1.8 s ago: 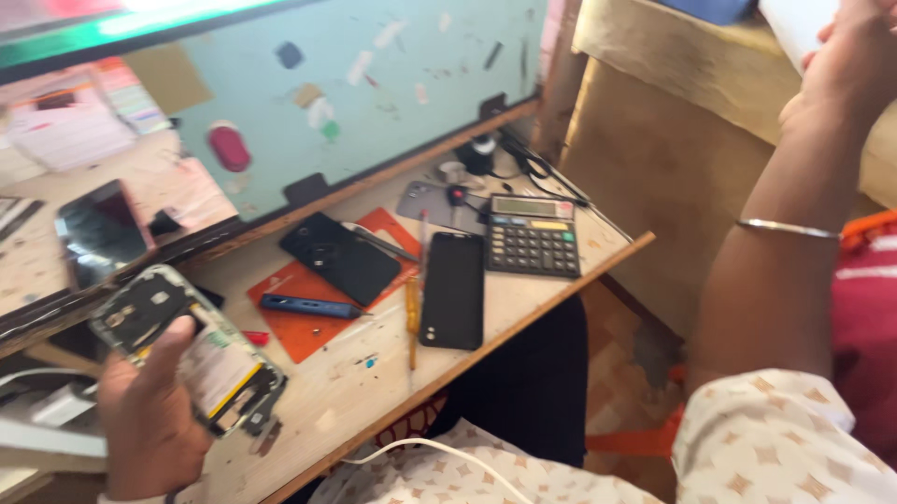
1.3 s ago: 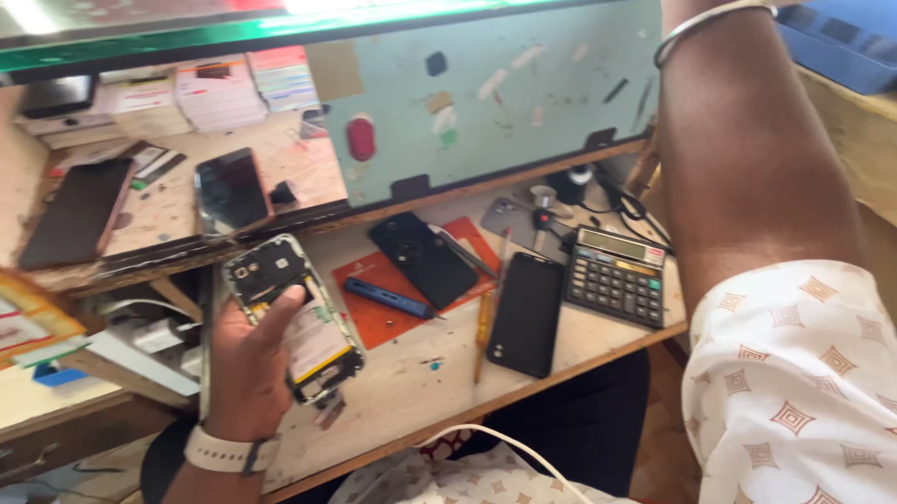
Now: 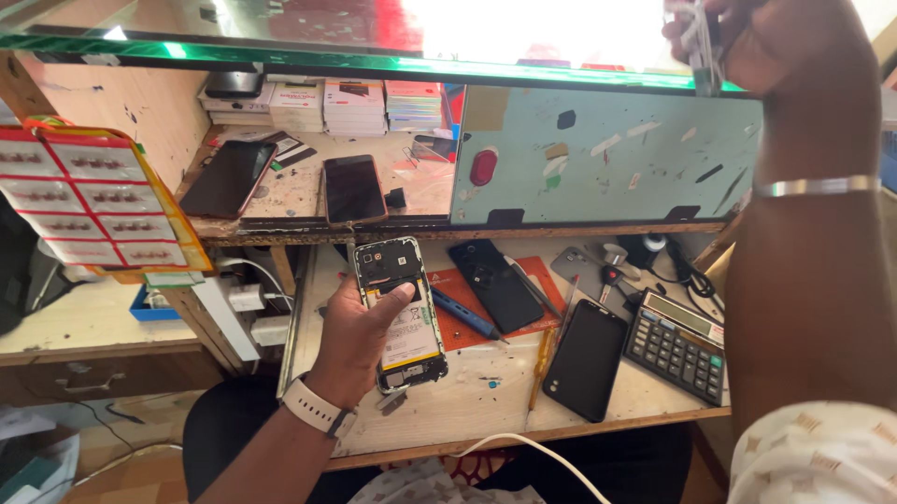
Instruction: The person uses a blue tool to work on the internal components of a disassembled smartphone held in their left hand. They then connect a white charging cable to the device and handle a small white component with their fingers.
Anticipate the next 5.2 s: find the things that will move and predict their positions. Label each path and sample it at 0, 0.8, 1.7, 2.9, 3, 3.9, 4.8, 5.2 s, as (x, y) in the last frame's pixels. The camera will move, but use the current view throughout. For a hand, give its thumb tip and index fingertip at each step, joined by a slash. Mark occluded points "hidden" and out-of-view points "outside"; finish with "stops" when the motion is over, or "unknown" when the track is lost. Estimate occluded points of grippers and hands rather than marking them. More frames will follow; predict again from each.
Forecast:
disassembled smartphone: (401, 312) (429, 250) (456, 284) (453, 292) (448, 290) (591, 267) (614, 253) (620, 256)
white string with bunch of ejector pins and pink-tipped tools: hidden (533, 215) (672, 392) (654, 434) (656, 479) (667, 384) (667, 392) (675, 339)
left hand: (409, 288)/(402, 271) (441, 232)/(436, 197) (470, 265)/(467, 246) (460, 267)/(464, 250) (452, 266)/(462, 250) (619, 233)/(628, 193) (638, 230)/(645, 172) (655, 236)/(658, 183)

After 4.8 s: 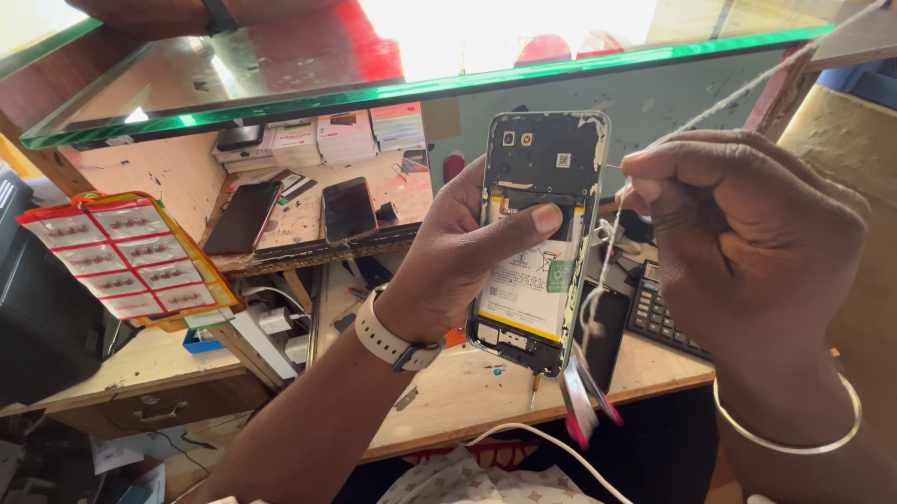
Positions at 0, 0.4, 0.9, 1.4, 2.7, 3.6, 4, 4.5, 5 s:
disassembled smartphone: (538, 241) (542, 242) (501, 271) (385, 330) (392, 356) (363, 282) stops
white string with bunch of ejector pins and pink-tipped tools: (587, 357) (597, 309) (582, 369) hidden hidden hidden hidden hidden hidden
left hand: (546, 218)/(558, 165) (562, 221)/(569, 173) (576, 243)/(561, 179) (421, 292)/(423, 269) (363, 279)/(434, 293) (393, 284)/(401, 279) (399, 286)/(403, 283) (401, 289)/(404, 284) (393, 288)/(401, 279)
right hand: (651, 172)/(646, 166) (656, 175)/(651, 169) (583, 178)/(606, 155) (581, 211)/(596, 175) (462, 307)/(443, 292) (442, 291)/(431, 274) (438, 303)/(430, 290) (441, 305)/(431, 292) (447, 298)/(438, 294)

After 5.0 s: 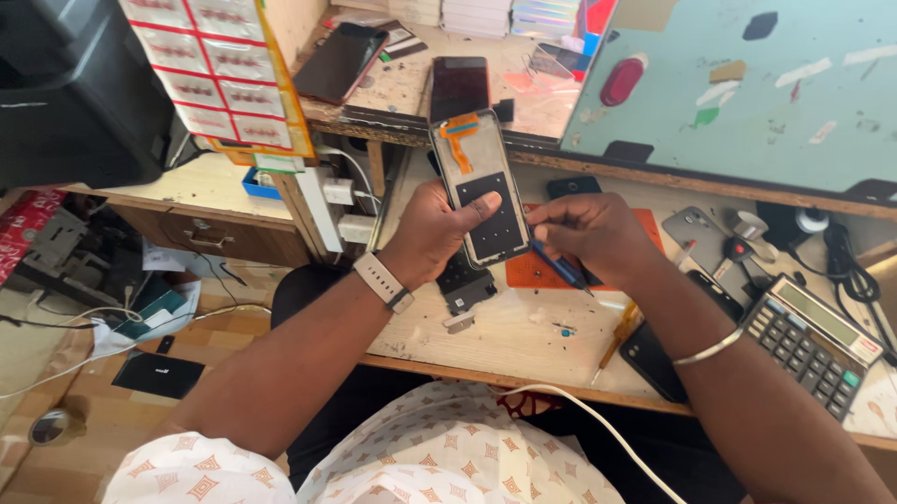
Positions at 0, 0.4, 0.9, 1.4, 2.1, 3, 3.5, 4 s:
disassembled smartphone: (481, 188) (481, 188) (497, 220) (489, 273) (508, 281) stops
small SIM tray with card: (531, 231) (536, 227) (550, 218) (559, 214) (519, 227) (516, 231) (523, 236) (529, 236)
left hand: (493, 201)/(501, 193) (493, 199)/(500, 189) (505, 230)/(509, 226) (507, 276)/(475, 239) (523, 235)/(512, 226) (517, 243)/(506, 243) (520, 241)/(513, 238) (520, 237)/(517, 236)
right hand: (542, 232)/(532, 223) (552, 226)/(536, 218) (567, 214)/(556, 210) (576, 210)/(566, 205) (535, 232)/(523, 225) (524, 241)/(515, 235) (528, 241)/(522, 230) (766, 112)/(818, 107)

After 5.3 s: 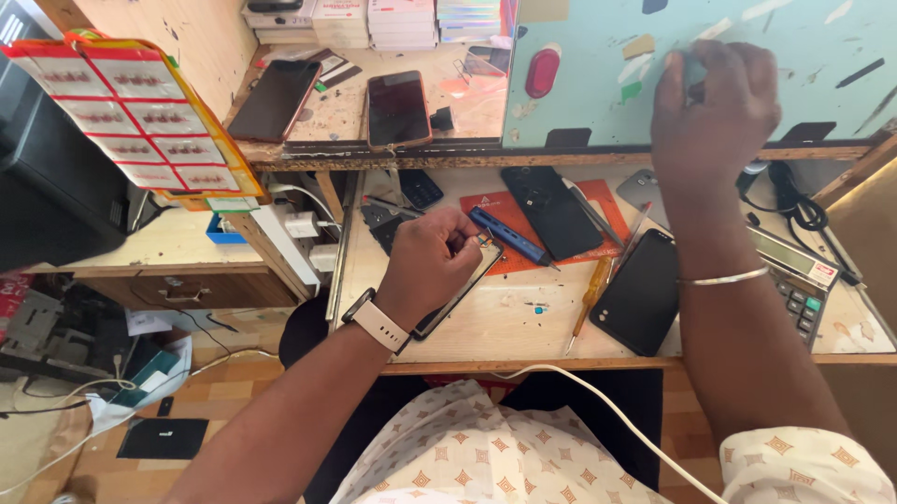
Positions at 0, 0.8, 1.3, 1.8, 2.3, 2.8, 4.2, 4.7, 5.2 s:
small SIM tray with card: (484, 239) (483, 243) (482, 241) (481, 240) (479, 207) (459, 196) (457, 203) (465, 207) (467, 209)
small white tape strip: (712, 31) (715, 32) (718, 32) (727, 36) (596, 121) (460, 210) (461, 228) stops
left hand: (475, 241)/(471, 239) (475, 244)/(471, 243) (475, 242)/(471, 239) (473, 239)/(471, 238) (470, 218)/(473, 221) (451, 202)/(455, 207) (451, 209)/(454, 213) (463, 217)/(464, 216) (465, 220)/(468, 219)
right hand: (684, 70)/(694, 58) (705, 71)/(712, 59) (690, 66)/(706, 58) (730, 73)/(734, 75) (558, 129)/(577, 136) (477, 217)/(480, 208) (478, 225)/(480, 229) (473, 221)/(483, 227) (470, 224)/(485, 228)

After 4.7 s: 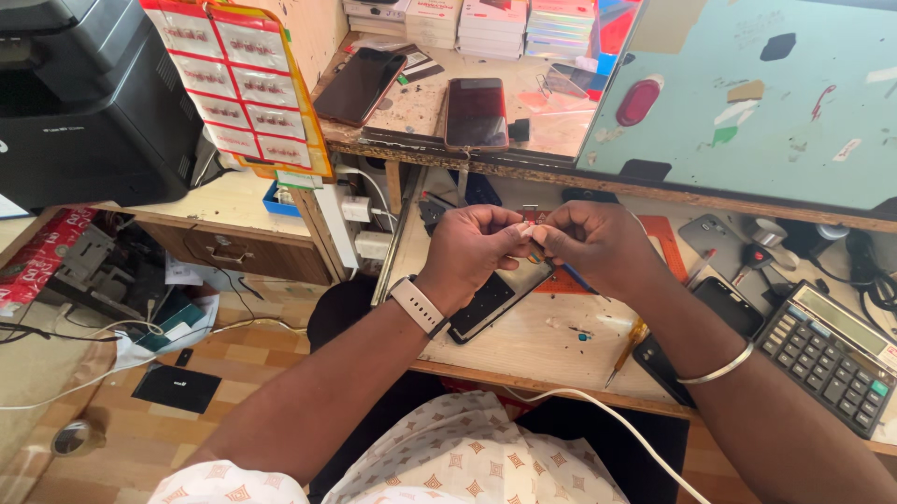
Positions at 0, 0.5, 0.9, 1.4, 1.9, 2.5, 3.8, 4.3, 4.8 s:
small SIM tray with card: (530, 217) (532, 219) (533, 221) (537, 221) (539, 220) (539, 219) (855, 29) stops
small white tape strip: (528, 231) (529, 234) (530, 235) (532, 235) hidden hidden hidden hidden (826, 39)
right hand: (537, 232)/(544, 240) (533, 235)/(544, 241) (534, 236)/(547, 240) (539, 236)/(538, 242) (540, 233)/(541, 244) (542, 231)/(544, 241) (826, 38)/(838, 66) (822, 42)/(850, 76) (864, 42)/(882, 76)

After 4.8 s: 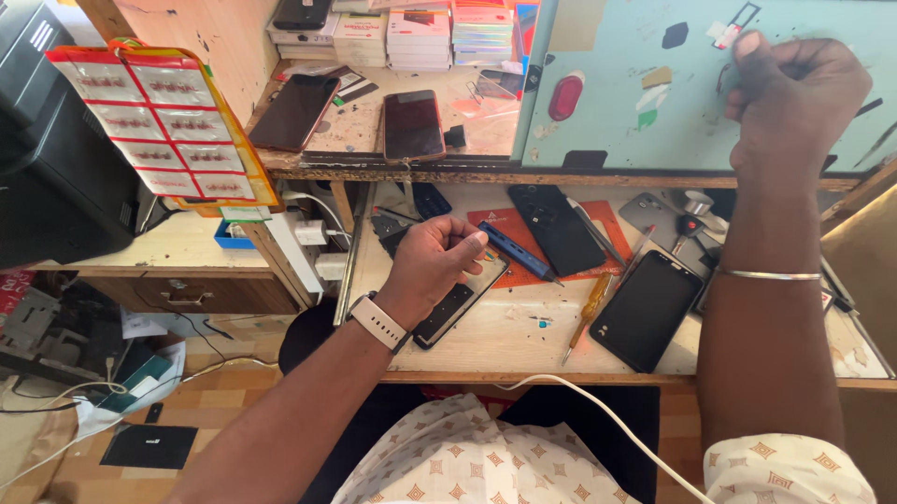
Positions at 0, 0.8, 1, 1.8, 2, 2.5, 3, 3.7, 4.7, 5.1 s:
disassembled smartphone: (461, 298) (461, 298) (461, 298) (461, 298) (461, 298) (461, 298) (461, 298) (461, 298) (455, 276) (479, 220)
left hand: (484, 236)/(482, 240) (489, 234)/(480, 241) (490, 235)/(476, 243) (533, 298)/(516, 306) (558, 328)/(539, 330) (518, 354)/(490, 357) (451, 147)/(424, 162) (457, 222)/(438, 243) (483, 289)/(444, 243) (486, 190)/(492, 207)
right hand: (749, 33)/(769, 60) (652, 111)/(660, 118) (604, 165)/(625, 175) (533, 482)/(536, 465) (499, 467)/(504, 447) (453, 401)/(458, 373) (464, 395)/(461, 364) (581, 436)/(583, 408) (514, 203)/(519, 192) (508, 262)/(504, 226)

